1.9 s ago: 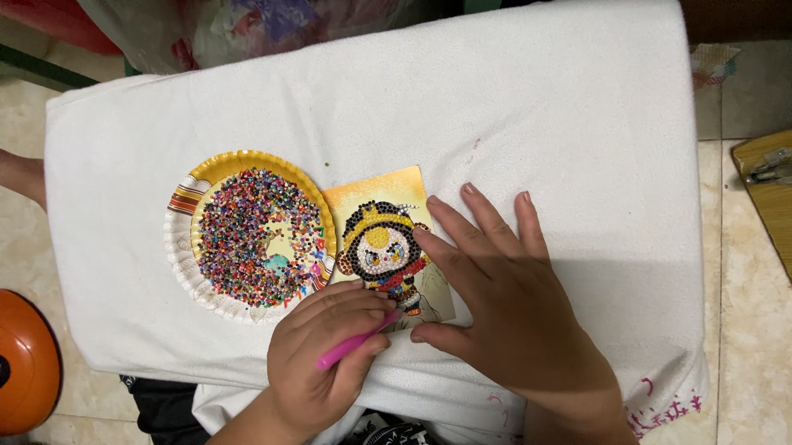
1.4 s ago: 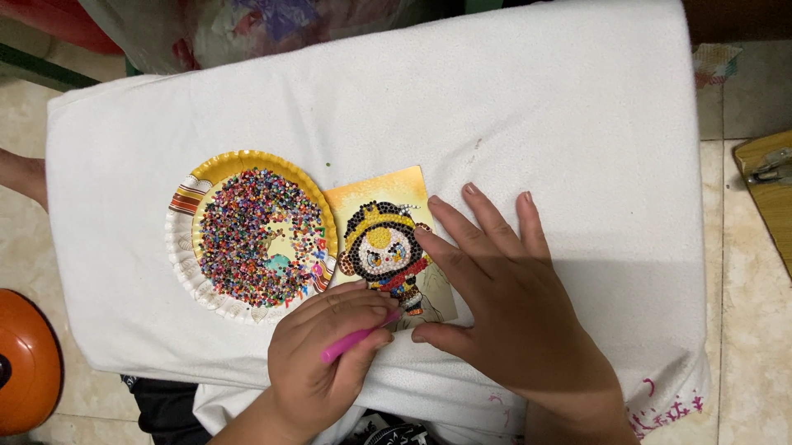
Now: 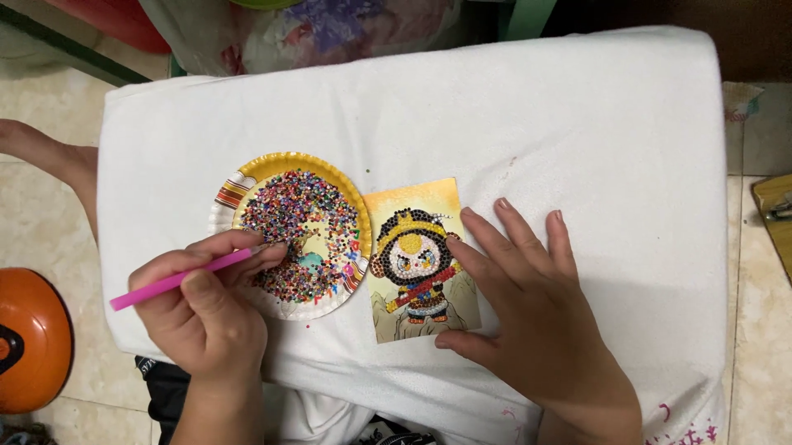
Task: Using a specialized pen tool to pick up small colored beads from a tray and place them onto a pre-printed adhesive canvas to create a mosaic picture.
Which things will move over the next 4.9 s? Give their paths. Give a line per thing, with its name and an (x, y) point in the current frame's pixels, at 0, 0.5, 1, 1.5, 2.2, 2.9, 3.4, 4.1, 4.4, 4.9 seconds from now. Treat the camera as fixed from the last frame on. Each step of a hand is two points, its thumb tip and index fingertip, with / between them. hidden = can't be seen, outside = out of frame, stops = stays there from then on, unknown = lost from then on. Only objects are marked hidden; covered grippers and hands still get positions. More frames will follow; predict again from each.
pink diamond painting pen: (186, 278) (210, 268) (195, 264) (236, 258) (245, 254) (394, 351) (399, 345) (369, 362) (280, 230) (282, 286)
left hand: (196, 268)/(198, 263) (215, 264)/(221, 253) (195, 255)/(209, 247) (238, 250)/(254, 241) (249, 248)/(265, 244) (409, 355)/(419, 334) (414, 348)/(422, 329) (383, 361)/(400, 342) (293, 248)/(305, 237) (296, 296)/(299, 290)

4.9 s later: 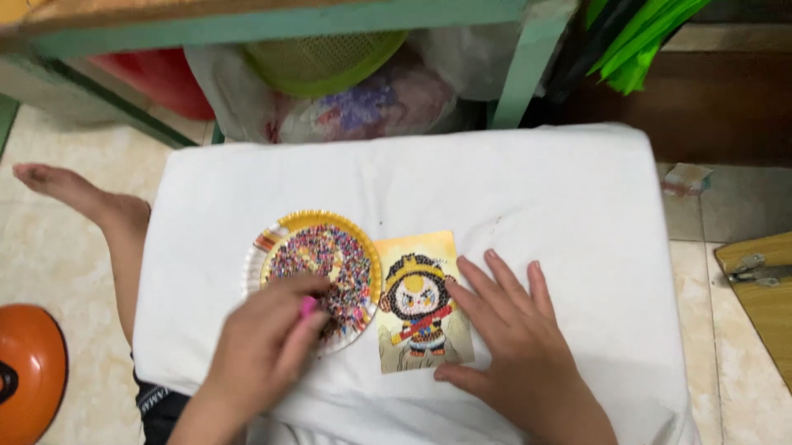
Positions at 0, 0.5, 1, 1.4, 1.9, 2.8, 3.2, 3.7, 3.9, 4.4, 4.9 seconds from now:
pink diamond painting pen: (308, 307) (276, 270) (289, 271) (261, 266) (263, 260) (262, 265) (261, 261) (261, 265) (261, 265) (250, 284) (409, 354)
left hand: (320, 314)/(321, 311) (284, 262)/(300, 262) (295, 264)/(305, 266) (267, 259)/(283, 257) (268, 253)/(281, 255) (268, 257)/(275, 257) (262, 254)/(284, 260) (266, 256)/(279, 261) (266, 256)/(282, 260) (255, 272)/(285, 277) (420, 354)/(427, 346)

